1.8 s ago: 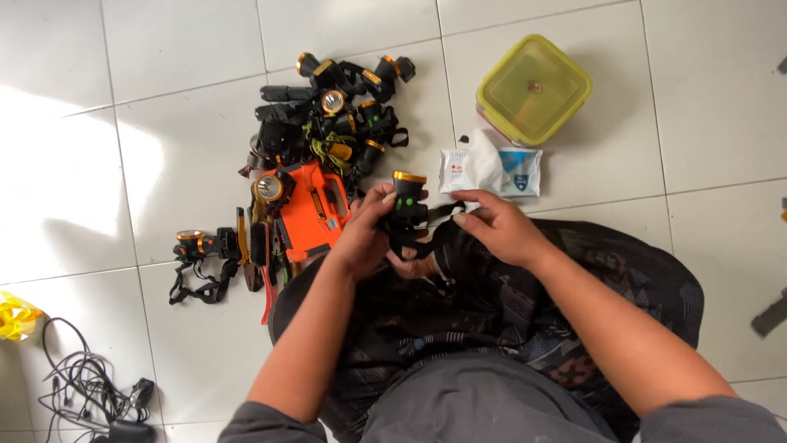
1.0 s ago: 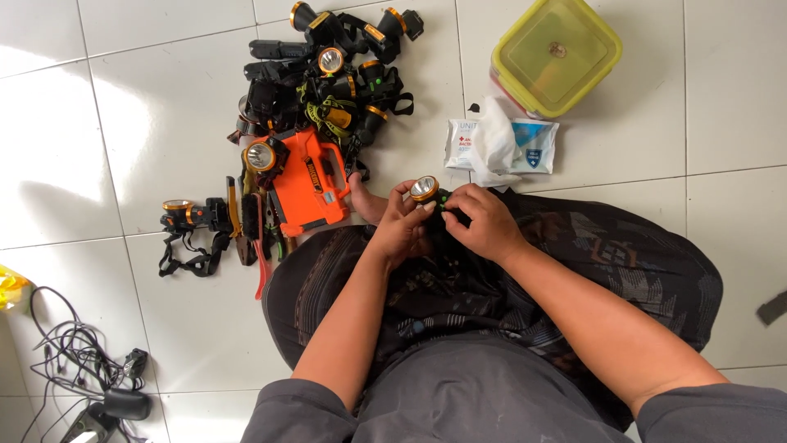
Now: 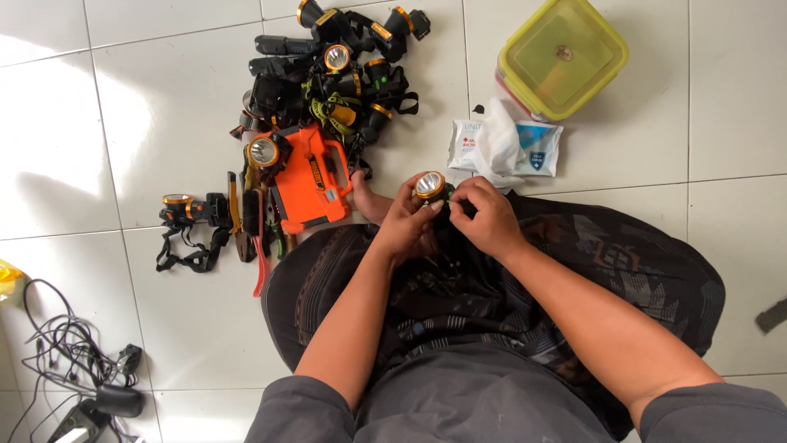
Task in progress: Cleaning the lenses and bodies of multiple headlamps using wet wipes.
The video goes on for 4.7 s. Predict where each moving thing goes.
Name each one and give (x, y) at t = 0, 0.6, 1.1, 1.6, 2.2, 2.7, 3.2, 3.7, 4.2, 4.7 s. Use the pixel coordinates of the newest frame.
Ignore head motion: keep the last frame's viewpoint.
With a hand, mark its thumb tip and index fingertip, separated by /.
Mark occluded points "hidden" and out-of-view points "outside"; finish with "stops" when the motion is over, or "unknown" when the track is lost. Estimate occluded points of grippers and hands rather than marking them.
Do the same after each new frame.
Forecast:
black headlamp with green button: (433, 194) (436, 190) (423, 176) (435, 180) (439, 182) (441, 178) (432, 177) (436, 179) stops
gold bezel ring: (429, 185) (434, 180) (419, 164) (436, 170) (441, 174) (472, 171) (451, 175) (457, 178) stops
clear round lens: (429, 183) (434, 179) (419, 163) (436, 169) (441, 174) hidden hidden hidden hidden hidden
left hand: (438, 205)/(424, 172) (442, 202)/(426, 168) (428, 184)/(412, 153) (449, 196)/(434, 155) (442, 198)/(440, 150) (453, 189)/(437, 158) (418, 159)/(421, 163) (431, 161)/(431, 168) stops
right hand: (455, 200)/(454, 200) (457, 197)/(458, 196) (439, 207)/(434, 182) (465, 171)/(458, 160) (446, 192)/(454, 161) (469, 156)/(463, 174) (453, 191)/(451, 150) (453, 189)/(457, 150) (465, 163)/(469, 157) (455, 176)/(461, 166)

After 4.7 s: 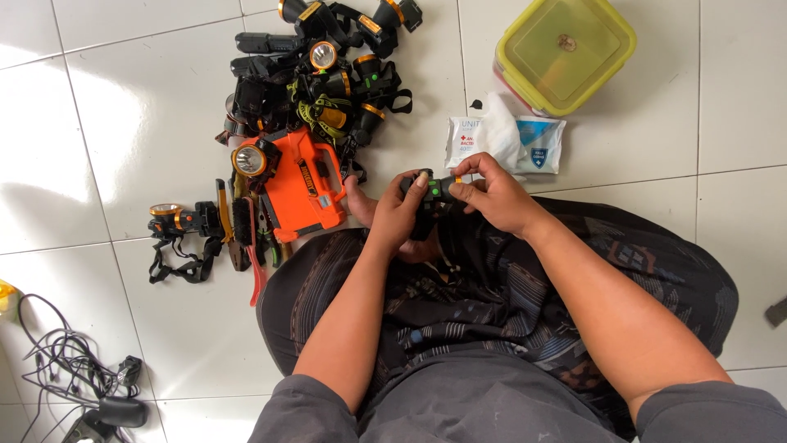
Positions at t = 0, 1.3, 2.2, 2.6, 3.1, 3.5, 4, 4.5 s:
black headlamp with green button: (435, 191) (426, 189) (428, 184) (425, 190) (425, 188) (409, 186) (416, 152) (405, 150)
gold bezel ring: (459, 187) (466, 190) (466, 177) (464, 185) (476, 173) (478, 170) (488, 166) (485, 167)
clear round lens: hidden hidden (451, 178) (444, 191) (476, 172) (478, 168) (486, 165) (485, 166)
left hand: (425, 173)/(423, 171) (413, 171)/(415, 170) (418, 169)/(418, 166) (448, 192)/(432, 166) (428, 192)/(420, 160) (431, 190)/(410, 161) (442, 158)/(417, 135) (417, 156)/(398, 130)
right hand: (451, 184)/(457, 171) (457, 203)/(450, 181) (453, 188)/(451, 162) (448, 190)/(446, 169) (477, 171)/(465, 149) (485, 150)/(468, 141) (488, 146)/(477, 139) (484, 150)/(474, 142)

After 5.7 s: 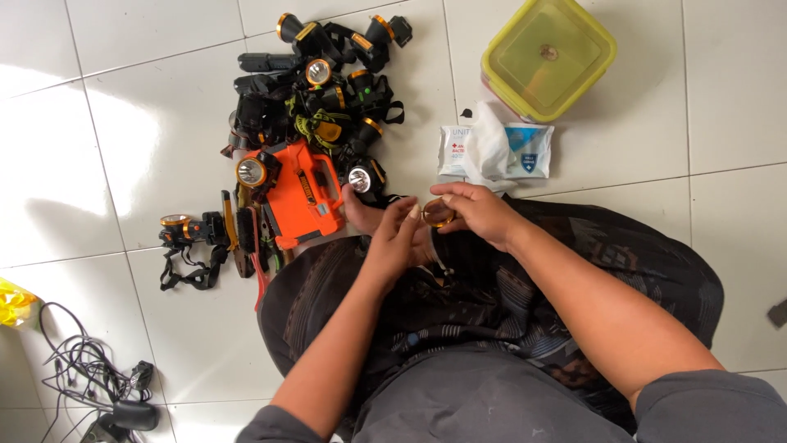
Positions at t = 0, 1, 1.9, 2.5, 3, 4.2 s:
gold bezel ring: (438, 213) (431, 206) (430, 143) (521, 90) stops
clear round lens: (438, 213) (430, 205) hidden hidden (424, 198) (414, 180)
white wet wipe: (488, 143) (488, 143) (488, 143) (488, 143) (488, 143) (453, 184)
left hand: (416, 209)/(416, 200) (422, 191)/(426, 198) (431, 132)/(422, 131) (503, 97)/(485, 69) (418, 188)/(417, 189) (411, 171)/(411, 174)
right hand: (445, 199)/(432, 189) (441, 197)/(433, 189) (471, 172)/(479, 145) (464, 176)/(473, 146) (433, 202)/(427, 171) (463, 174)/(463, 167)

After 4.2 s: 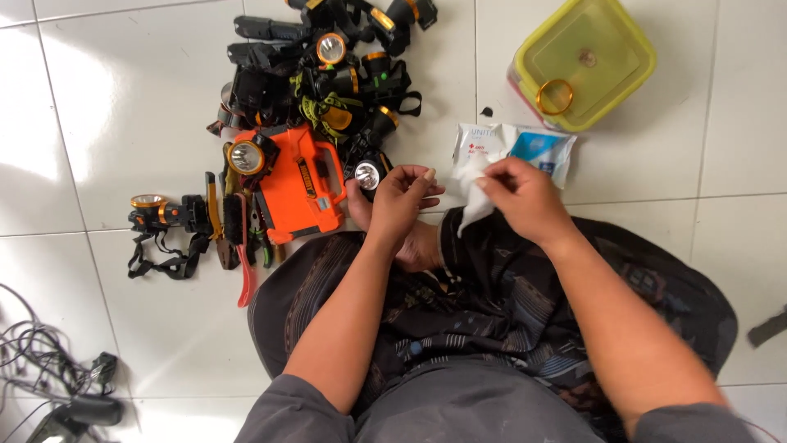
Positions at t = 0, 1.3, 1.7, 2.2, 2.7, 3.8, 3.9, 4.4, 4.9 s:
white wet wipe: (475, 191) (458, 173) (452, 194) (451, 182) (455, 182) (457, 172) (455, 177) (451, 186) (447, 185)
left hand: (430, 172)/(428, 175) (443, 186)/(444, 162) (437, 181)/(440, 161) (433, 180)/(436, 161) (433, 183)/(438, 164) (440, 183)/(443, 158) (440, 183)/(444, 158) (444, 186)/(447, 158) (441, 178)/(444, 152)
right hand: (486, 181)/(485, 172) (462, 185)/(449, 178) (468, 185)/(458, 180) (467, 192)/(456, 186) (471, 191)/(453, 185) (472, 191)/(447, 178) (476, 184)/(453, 167) (475, 184)/(450, 169) (475, 187)/(450, 173)

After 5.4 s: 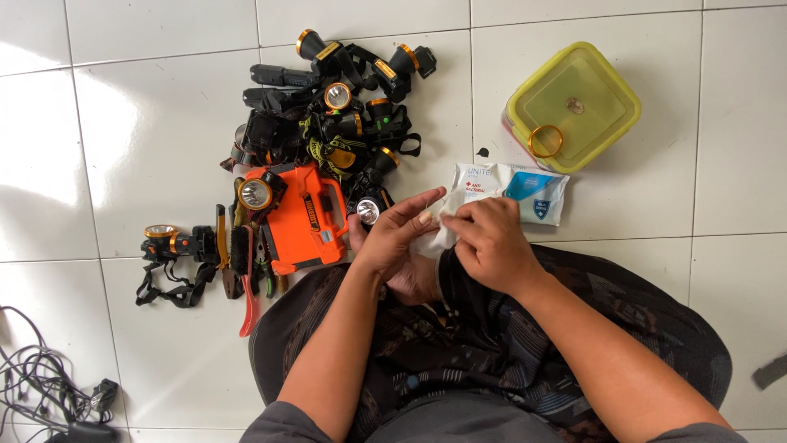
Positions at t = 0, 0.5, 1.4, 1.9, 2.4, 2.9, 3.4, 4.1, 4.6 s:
left hand: (431, 214)/(433, 189) (441, 219)/(446, 195) (438, 213)/(440, 193) (435, 209)/(440, 214) (438, 219)/(445, 204) (433, 216)/(439, 196) stops

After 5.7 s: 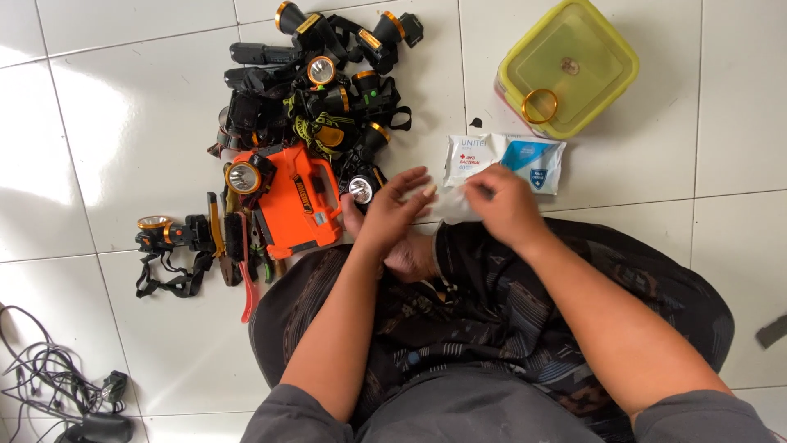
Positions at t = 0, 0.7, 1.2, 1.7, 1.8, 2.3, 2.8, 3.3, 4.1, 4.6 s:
black headlamp with green button: (363, 186) (368, 185) (369, 186) (369, 186) (370, 186) (370, 186) (398, 183) (418, 184) stops
white wet wipe: (453, 203) (553, 157) (539, 139) (538, 133) (540, 132) (557, 148) (495, 171) (501, 188) (488, 182) (486, 183)
left hand: (434, 191)/(425, 170) (381, 195)/(351, 163) (377, 199)/(354, 173) (376, 198)/(349, 175) (378, 197)/(350, 175) (380, 194)/(349, 173) (401, 194)/(367, 150) (441, 198)/(413, 150) (393, 184)/(410, 153) (402, 185)/(408, 150)
right hand: (468, 188)/(467, 185) (581, 132)/(583, 134) (556, 110)/(556, 113) (561, 107)/(561, 113) (562, 106)/(563, 115) (587, 124)/(581, 129) (526, 142)/(522, 155) (522, 157)/(520, 167) (508, 146)/(506, 160) (506, 149)/(504, 161)

